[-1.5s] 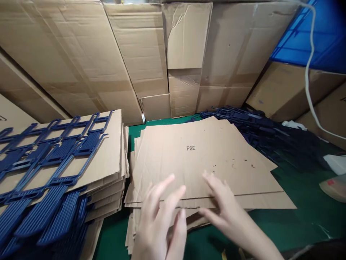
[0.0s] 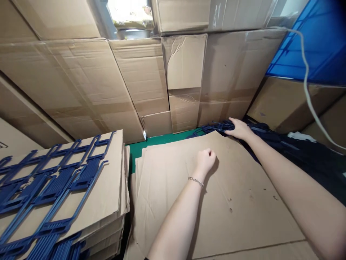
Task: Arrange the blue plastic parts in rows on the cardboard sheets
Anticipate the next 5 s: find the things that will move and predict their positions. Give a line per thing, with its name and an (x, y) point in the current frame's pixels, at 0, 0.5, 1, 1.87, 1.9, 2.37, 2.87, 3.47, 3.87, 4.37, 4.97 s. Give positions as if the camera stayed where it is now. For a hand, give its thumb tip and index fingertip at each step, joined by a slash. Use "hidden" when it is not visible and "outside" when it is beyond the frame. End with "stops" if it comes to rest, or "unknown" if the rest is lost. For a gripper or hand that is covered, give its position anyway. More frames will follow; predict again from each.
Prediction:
bunch of blue plastic parts: hidden (236, 129) (233, 114) (219, 150) (217, 156) (218, 161) (224, 161) (221, 162) stops
blue plastic frame with ribbed paddle: hidden hidden hidden (192, 164) (191, 166) (193, 167) (189, 161) (168, 161) (154, 165) (161, 170) (155, 172)
left hand: (211, 152)/(211, 158) (212, 154)/(213, 160) (213, 152)/(213, 159) (187, 141)/(201, 148) (188, 142)/(200, 150) (196, 152)/(195, 157) (188, 148)/(190, 149) (178, 163)/(172, 152) (158, 167)/(155, 157) (208, 170)/(207, 161) (182, 162)/(169, 155)
right hand: (225, 132)/(230, 119) (233, 132)/(233, 126) (239, 124)/(240, 115) (221, 143)/(218, 143) (219, 145)/(216, 145) (219, 152)/(211, 151) (226, 151)/(215, 148) (224, 152)/(214, 149) stops

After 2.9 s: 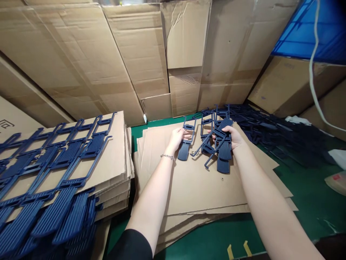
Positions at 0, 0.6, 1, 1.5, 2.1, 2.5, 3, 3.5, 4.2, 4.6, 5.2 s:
blue plastic frame with ribbed paddle: (187, 140) (167, 140) (153, 143) (160, 148) (155, 149) (151, 147) stops
blue plastic frame with ribbed paddle: hidden hidden hidden hidden (199, 138) (199, 139) (198, 144) (188, 147) (181, 147) (173, 147) (170, 147)
left hand: (186, 129)/(188, 130) (177, 142)/(171, 133) (158, 146)/(154, 137) (204, 147)/(204, 140) (181, 141)/(168, 136) (173, 137)/(157, 133) (206, 147)/(202, 138) (182, 145)/(185, 148) (190, 145)/(186, 141) (181, 147)/(177, 138) (175, 143)/(167, 135)

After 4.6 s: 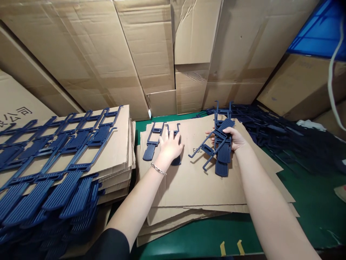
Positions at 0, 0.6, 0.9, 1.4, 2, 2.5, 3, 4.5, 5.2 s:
bunch of blue plastic parts: (221, 141) (220, 142) (220, 142) (220, 143) (220, 143) (223, 143) hidden (228, 138) (225, 138)
blue plastic frame with ribbed paddle: (175, 143) (172, 143) (171, 143) (169, 142) stops
blue plastic frame with ribbed paddle: hidden hidden hidden hidden (213, 139) (211, 139) (209, 138) (187, 141) (185, 144)
left hand: (182, 143)/(179, 134) (177, 139)/(169, 131) unknown

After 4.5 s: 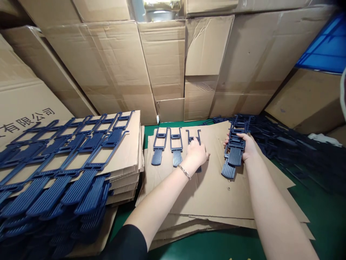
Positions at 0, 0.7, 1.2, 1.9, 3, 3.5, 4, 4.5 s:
blue plastic frame with ribbed paddle: hidden hidden hidden hidden hidden hidden (234, 142) (218, 136)
left hand: (209, 152)/(202, 143) (203, 152)/(198, 140) (201, 153)/(197, 142) (202, 151)/(198, 140) (199, 144)/(193, 133) (217, 149)/(216, 142) (237, 156)/(227, 141) (222, 145)/(222, 137)
right hand: (236, 135)/(228, 133) (235, 135)/(229, 133) (235, 136)/(228, 134) (235, 135)/(228, 134) (234, 134)/(227, 133) (234, 135)/(229, 133) (233, 135)/(230, 134) (244, 132)/(240, 133)

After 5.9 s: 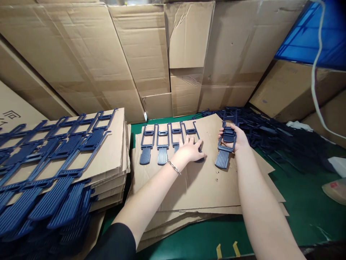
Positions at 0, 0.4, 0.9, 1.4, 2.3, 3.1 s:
blue plastic frame with ribbed paddle: (225, 147) (226, 146) (225, 146) (223, 144) (215, 138) (206, 136)
left hand: (209, 154)/(202, 140) (205, 155)/(200, 140) (208, 152)/(206, 140) (223, 162)/(223, 148) (222, 159)/(218, 145) (215, 157)/(210, 143)
right hand: (229, 126)/(226, 126) (229, 126)/(225, 127) (229, 126)/(224, 126) (230, 124)/(226, 123) (233, 127)/(233, 124) (233, 125)/(231, 124)

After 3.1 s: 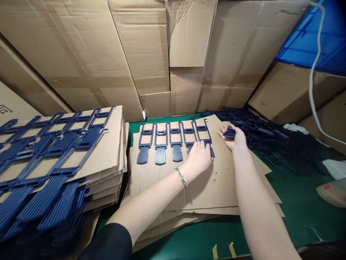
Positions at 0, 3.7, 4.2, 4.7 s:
blue plastic frame with ribbed paddle: (230, 131) (220, 141) stops
bunch of blue plastic parts: hidden hidden (290, 109) (186, 197)

